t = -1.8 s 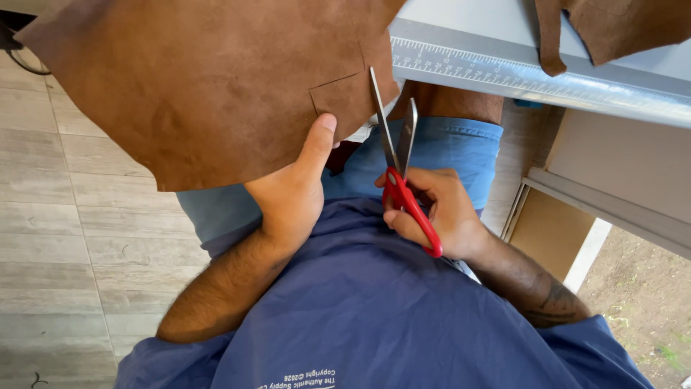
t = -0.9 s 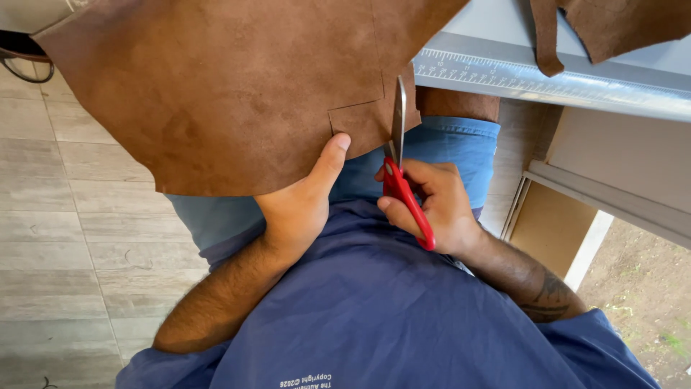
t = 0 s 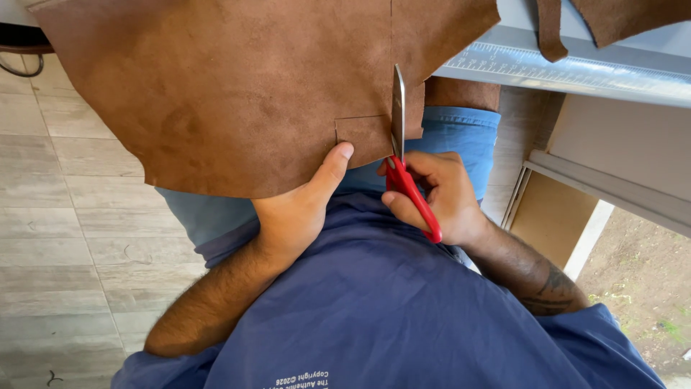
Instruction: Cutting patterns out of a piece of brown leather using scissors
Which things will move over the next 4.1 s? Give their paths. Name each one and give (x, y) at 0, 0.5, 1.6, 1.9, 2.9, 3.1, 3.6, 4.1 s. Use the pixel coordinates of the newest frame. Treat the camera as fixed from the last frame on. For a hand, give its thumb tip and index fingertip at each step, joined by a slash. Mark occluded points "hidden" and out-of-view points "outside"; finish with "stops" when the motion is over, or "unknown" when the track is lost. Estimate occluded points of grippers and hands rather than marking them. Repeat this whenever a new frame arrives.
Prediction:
red-handled scissors: (397, 164) (395, 167) (411, 149) (412, 152) (411, 157) (410, 157) (421, 150) (427, 153)
large brown leather piece with marked pattern: (250, 82) (255, 85) (286, 31) (292, 28) (296, 40) (296, 38) (304, 27) (325, 24)
left hand: (346, 157)/(311, 128) (359, 175)/(323, 144) (373, 117)/(347, 64) (398, 94)/(339, 46) (393, 108)/(334, 67) (391, 109)/(333, 67) (372, 173)/(378, 171) (432, 97)/(449, 75)
right hand: (377, 196)/(386, 186) (375, 195)/(382, 194) (386, 182)/(386, 170) (383, 183)/(386, 180) (390, 178)/(391, 177) (390, 180)/(388, 174) (397, 178)/(396, 173) (405, 183)/(403, 177)

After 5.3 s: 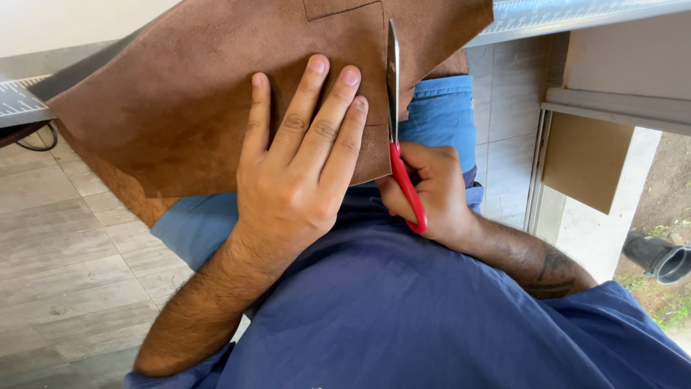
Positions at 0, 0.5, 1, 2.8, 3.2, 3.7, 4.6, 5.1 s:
red-handled scissors: (394, 143) (399, 134) (401, 133) (399, 119) (400, 117) (400, 105) (370, 79) (355, 118)
large brown leather piece with marked pattern: (254, 84) (270, 92) (268, 95) hidden hidden hidden (185, 86) (186, 161)
left hand: (350, 132)/(362, 105) (351, 145)/(367, 118) (347, 142)/(364, 119) unknown
right hand: (384, 177)/(391, 188) (389, 173)/(414, 177) (387, 162)/(410, 177) (384, 157)/(402, 155) (388, 154)/(394, 149) (385, 148)/(403, 148) (356, 130)/(391, 131) (344, 176)/(388, 155)

